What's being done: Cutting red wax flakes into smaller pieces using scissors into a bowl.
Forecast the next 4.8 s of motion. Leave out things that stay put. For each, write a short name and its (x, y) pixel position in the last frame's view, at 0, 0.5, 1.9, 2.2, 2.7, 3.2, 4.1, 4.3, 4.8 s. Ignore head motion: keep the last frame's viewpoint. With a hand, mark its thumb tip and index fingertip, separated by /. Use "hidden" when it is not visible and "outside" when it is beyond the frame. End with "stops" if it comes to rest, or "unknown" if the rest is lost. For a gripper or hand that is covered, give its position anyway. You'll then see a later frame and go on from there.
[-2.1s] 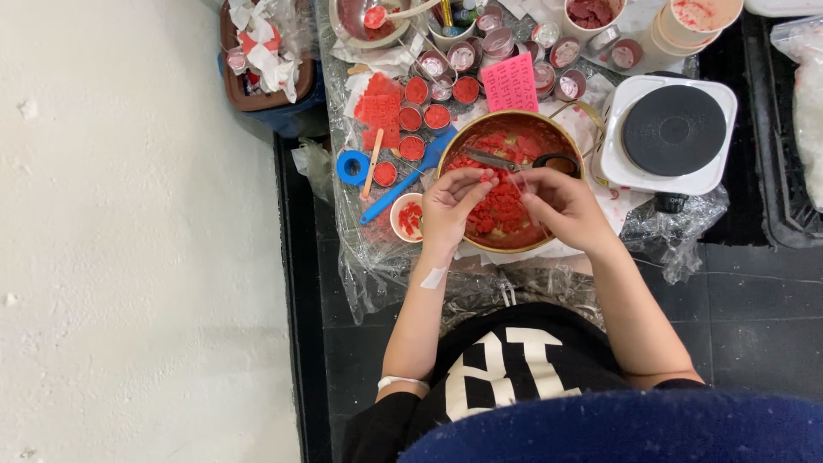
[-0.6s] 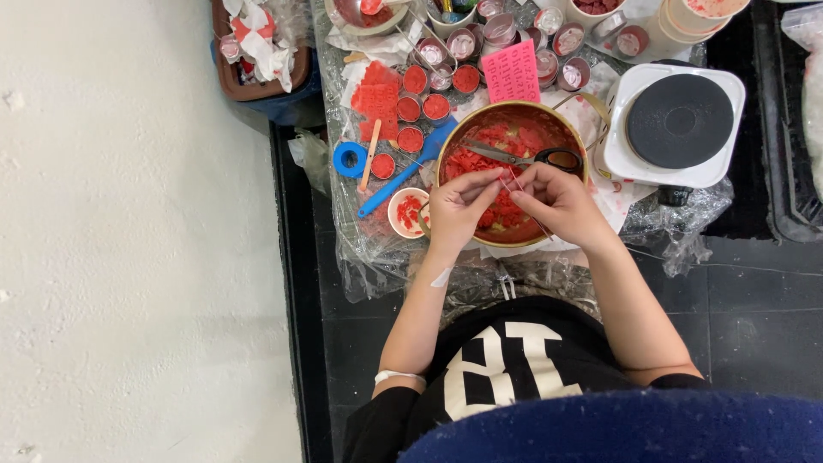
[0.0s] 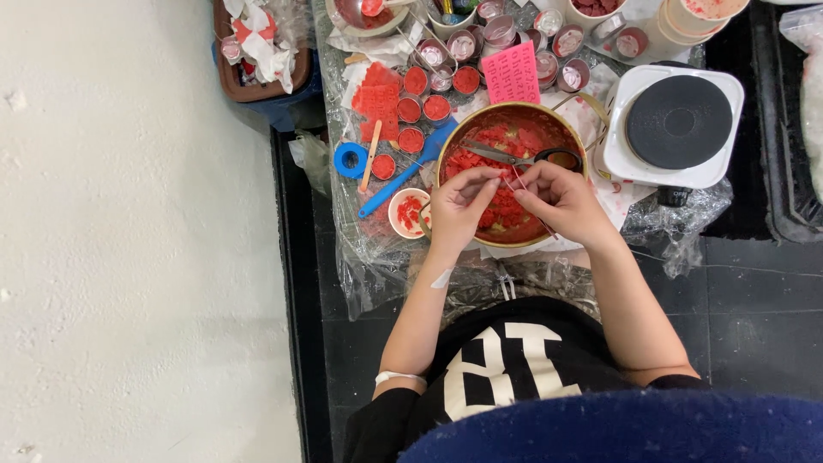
pink tweezers: (532, 206) (536, 206) (536, 206) (536, 207) (530, 216) (516, 215) (504, 215) stops
small red wax piece: (509, 180) (512, 185) (496, 171) (505, 177) (492, 178) (487, 172) stops
left hand: (494, 185)/(496, 172) (503, 188)/(501, 174) (496, 182)/(495, 162) (496, 185)/(492, 173) (485, 180)/(487, 169) (468, 171)/(479, 164) (468, 176)/(474, 170) (469, 176)/(476, 171) (477, 181)/(480, 176)
right hand: (519, 197)/(521, 193) (524, 195)/(522, 190) (535, 180)/(527, 181) (533, 183)/(525, 184) (525, 195)/(517, 197) (507, 192)/(505, 195) (497, 187)/(492, 193) stops

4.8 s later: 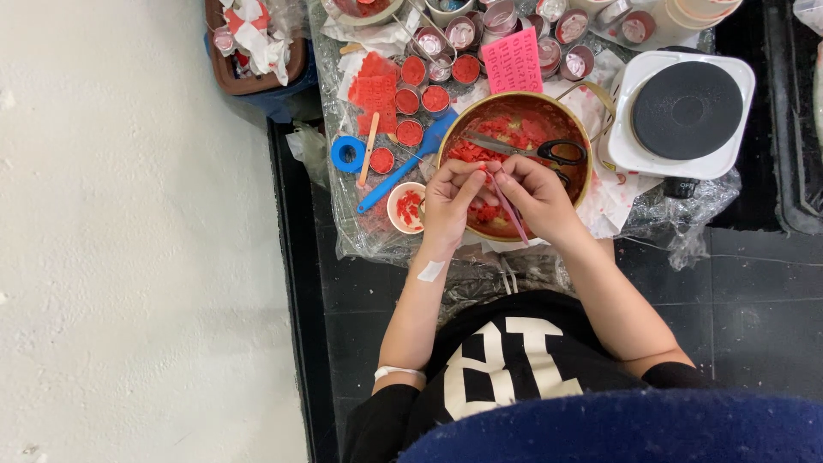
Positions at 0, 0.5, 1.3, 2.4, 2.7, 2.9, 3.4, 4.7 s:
pink tweezers: (509, 210) (511, 209) (533, 160) (540, 153) (544, 152) (543, 154) (538, 153) (523, 168)
small red wax piece: (484, 167) (489, 170) (499, 183) (500, 183) (500, 180) (502, 181) (498, 183) (482, 175)
left hand: (479, 175)/(481, 169) (483, 181)/(482, 168) (495, 195)/(497, 178) (496, 193)/(496, 178) (496, 190)/(498, 173) (497, 192)/(502, 175) (494, 188)/(498, 176) (470, 175)/(475, 172)
right hand: (500, 178)/(498, 184) (502, 179)/(500, 186) (505, 185)/(508, 182) (516, 181)/(510, 184) (519, 181)/(509, 184) (518, 181)/(510, 184) (516, 181)/(508, 186) (497, 186)/(496, 178)

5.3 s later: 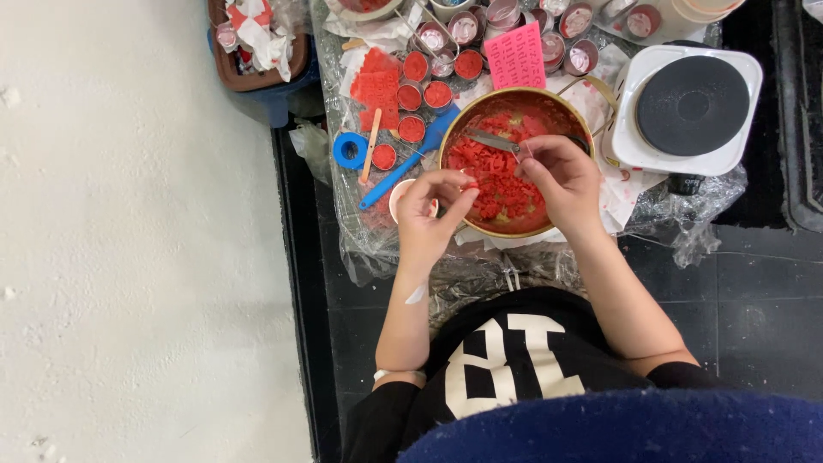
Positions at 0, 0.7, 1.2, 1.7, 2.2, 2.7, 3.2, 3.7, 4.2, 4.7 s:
pink tweezers: (525, 154) (534, 148) (543, 147) (534, 170) (540, 171) (539, 171) (542, 176) (543, 171) (539, 176) (544, 168)
left hand: (473, 194)/(462, 181) (448, 184)/(448, 171) (506, 171)/(515, 154) (509, 174)/(506, 165) (500, 173)/(504, 158) (507, 189)/(512, 176) (505, 186)/(503, 174) (501, 180)/(504, 171) stops
right hand: (527, 164)/(527, 148) (539, 150)/(528, 127) (542, 153)/(532, 124) (512, 180)/(520, 160) (518, 175)/(521, 167) (524, 182)/(521, 184) (517, 182)/(518, 182) (519, 176)/(516, 170) (517, 180)/(521, 170) (525, 172)/(522, 168)

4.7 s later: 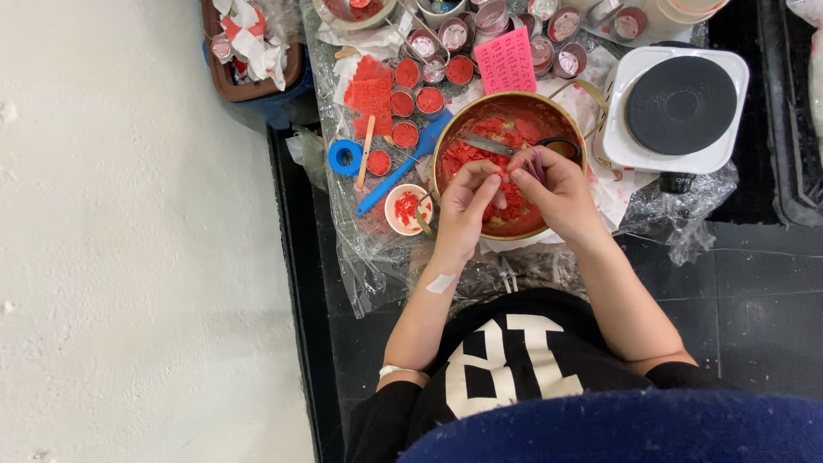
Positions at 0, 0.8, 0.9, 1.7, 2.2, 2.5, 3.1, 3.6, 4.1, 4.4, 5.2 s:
pink tweezers: (535, 168) (547, 157) (538, 153) hidden hidden hidden (525, 168) (517, 173) hidden hidden hidden
red wax sheet: (368, 94) (368, 94) (368, 94) (368, 94) (368, 94) (368, 94) (369, 83) (367, 87) (501, 150) (498, 159) (494, 174)
small red wax piece: (500, 174) (406, 184) (404, 195) hidden hidden hidden hidden hidden hidden hidden hidden
left hand: (495, 180)/(497, 171) (408, 188)/(405, 179) (400, 199)/(398, 193) (502, 197)/(493, 188) (491, 196)/(489, 173) (479, 192)/(480, 185) (370, 112)/(362, 71) (358, 94)/(351, 82) (485, 151)/(477, 134) (492, 159)/(494, 146) (492, 166)/(493, 158)
right hand: (516, 173)/(514, 169) (535, 156)/(527, 145) (545, 150)/(531, 137) (498, 210)/(497, 196) (510, 189)/(509, 179) (506, 184)/(498, 177) (510, 173)/(497, 174) (503, 178)/(495, 180) (538, 146)/(533, 138) (531, 145)/(530, 138) (523, 158)/(519, 154)

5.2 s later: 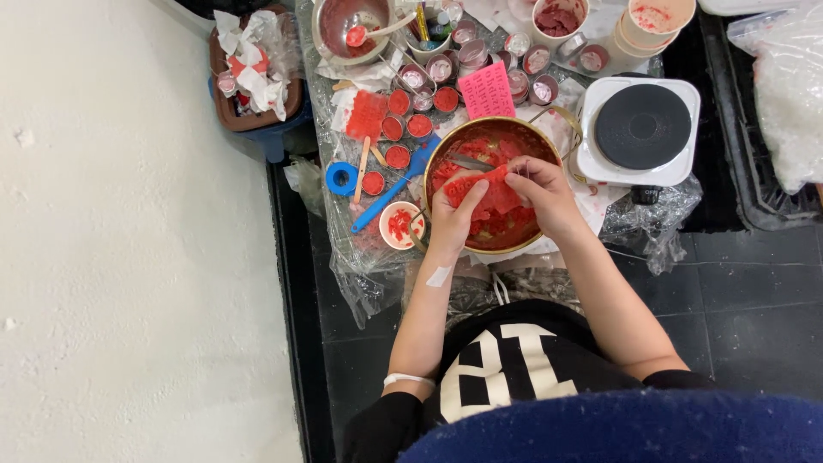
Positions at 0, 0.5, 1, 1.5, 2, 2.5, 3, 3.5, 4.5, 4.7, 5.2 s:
pink tweezers: hidden (524, 172) (528, 171) (540, 165) (537, 166) (538, 167) (528, 179) (523, 180) (533, 168) (534, 169) (526, 173)
red wax sheet: (485, 192) (478, 167) (481, 162) (481, 162) (481, 153) stops
left hand: (483, 185)/(484, 179) (457, 174)/(462, 160) (483, 185)/(470, 162) (475, 175)/(451, 150) (473, 178)/(482, 163) (487, 184)/(493, 181) (478, 180)/(487, 175) (490, 183)/(486, 179) (498, 189)/(499, 186) (499, 190)/(497, 184) (491, 185)/(490, 175)
right hand: (510, 178)/(507, 175) (500, 185)/(498, 162) (502, 183)/(506, 156) (513, 177)/(525, 151) (509, 175)/(518, 156) (517, 174)/(530, 170) (503, 181)/(502, 175) (502, 182)/(501, 178) (514, 169)/(511, 167) (512, 172)/(513, 172) (502, 180)/(506, 163)

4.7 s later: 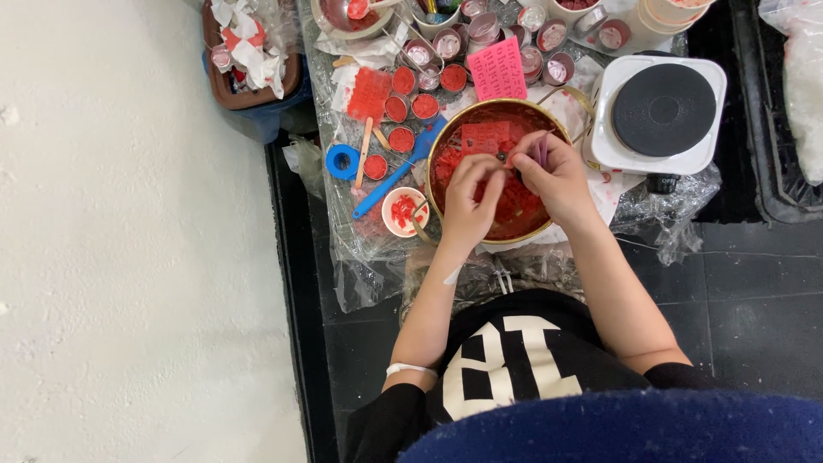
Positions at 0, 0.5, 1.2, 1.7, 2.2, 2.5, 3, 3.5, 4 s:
pink tweezers: (541, 153) (534, 158) (526, 165) stops
left hand: (504, 176)/(502, 169) (496, 170)/(495, 160) stops
right hand: (518, 156)/(519, 157) (507, 165)/(512, 147) (506, 168)/(504, 163) stops

